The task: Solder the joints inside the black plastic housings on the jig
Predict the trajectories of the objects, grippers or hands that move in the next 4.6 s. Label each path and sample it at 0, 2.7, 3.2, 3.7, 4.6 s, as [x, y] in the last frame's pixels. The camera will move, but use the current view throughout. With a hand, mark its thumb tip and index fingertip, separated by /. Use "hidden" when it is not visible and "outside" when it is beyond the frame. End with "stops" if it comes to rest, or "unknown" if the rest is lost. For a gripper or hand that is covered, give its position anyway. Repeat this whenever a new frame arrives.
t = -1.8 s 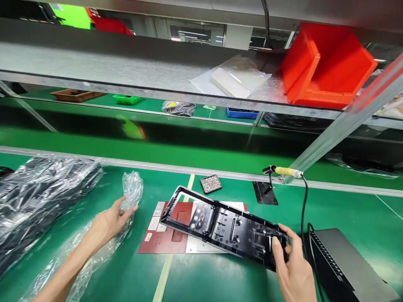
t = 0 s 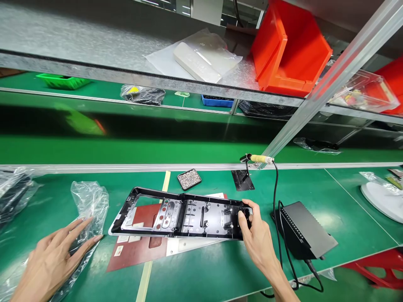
long black plastic housing: [186, 216] hidden [202, 143] stops
long black plastic housing: hidden hidden outside [142, 273] [210, 282]
clear plastic bag: hidden hidden outside [157, 253] outside

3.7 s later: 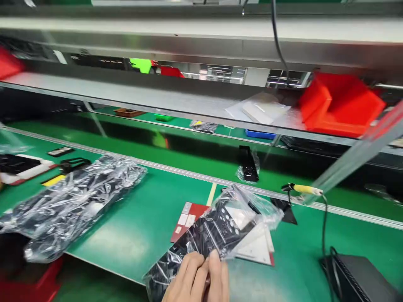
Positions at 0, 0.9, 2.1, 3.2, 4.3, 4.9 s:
long black plastic housing: [205, 243] outside [211, 277] [84, 221] [194, 212] [223, 222]
clear plastic bag: [214, 235] outside outside hidden [156, 214] [156, 214]
left hand: [203, 282]/[219, 267] outside [211, 301]/[210, 291] [103, 206]/[96, 211] [207, 210]/[207, 216] [225, 243]/[223, 226]
right hand: [208, 262]/[204, 244] outside outside unknown

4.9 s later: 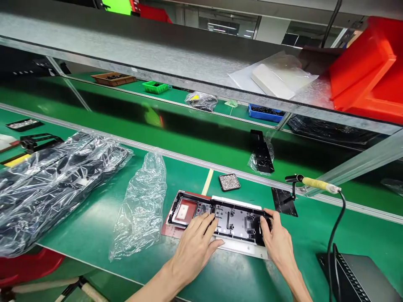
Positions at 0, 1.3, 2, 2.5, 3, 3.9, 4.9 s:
long black plastic housing: [219, 220] [211, 220] stops
yellow-handled soldering iron: [315, 183] [315, 183] [315, 183] [320, 185] [370, 201] [336, 234] [278, 218]
left hand: [221, 239]/[219, 221] [208, 231]/[206, 219] [237, 184]/[233, 184] [233, 181]/[232, 184] [241, 217]/[241, 221] [241, 234]/[247, 231] [228, 227]/[235, 223]
right hand: [264, 218]/[265, 213] [253, 230]/[258, 214] [293, 221]/[290, 214] [313, 180]/[334, 183] outside/[384, 198] [351, 232]/[357, 226] [280, 209]/[272, 215]

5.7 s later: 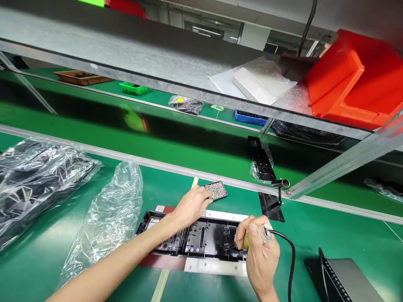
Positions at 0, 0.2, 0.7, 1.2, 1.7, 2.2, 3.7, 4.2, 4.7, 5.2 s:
yellow-handled soldering iron: [251, 239] [253, 241] [255, 243] [253, 243] [252, 244] [252, 245] stops
left hand: [211, 200]/[213, 200] [214, 189]/[215, 192] [220, 189]/[218, 193] [228, 224]/[227, 229] [225, 232]/[224, 236] [223, 234]/[227, 232] [215, 189]/[216, 193] [203, 240]/[204, 242] [200, 242]/[203, 247] [196, 249]/[207, 245]
right hand: [250, 224]/[249, 236] [251, 227]/[249, 240] [253, 231]/[251, 244] [256, 230]/[256, 242] [257, 230]/[255, 243] [257, 231]/[256, 243] [257, 234]/[255, 247] stops

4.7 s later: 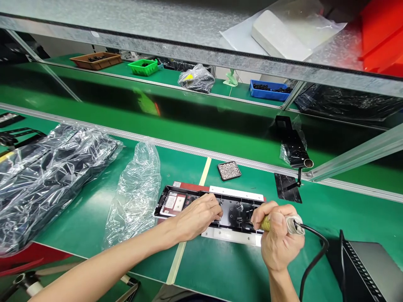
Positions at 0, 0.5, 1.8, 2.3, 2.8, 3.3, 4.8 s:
left hand: [215, 215]/[218, 219] [212, 220]/[222, 218] [232, 168]/[228, 174] [232, 168]/[229, 171] [220, 190]/[221, 194] [222, 202]/[222, 205] [213, 205]/[223, 203]

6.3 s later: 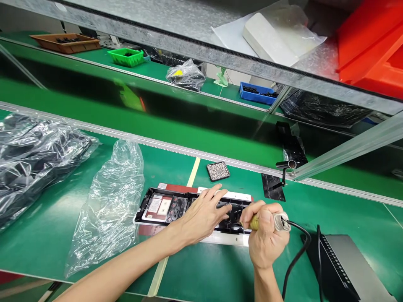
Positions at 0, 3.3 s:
yellow-handled soldering iron: [260, 221] [251, 205]
left hand: [226, 214]/[231, 206] [248, 186]/[252, 202]
right hand: [262, 208]/[260, 220] [257, 192]/[241, 202]

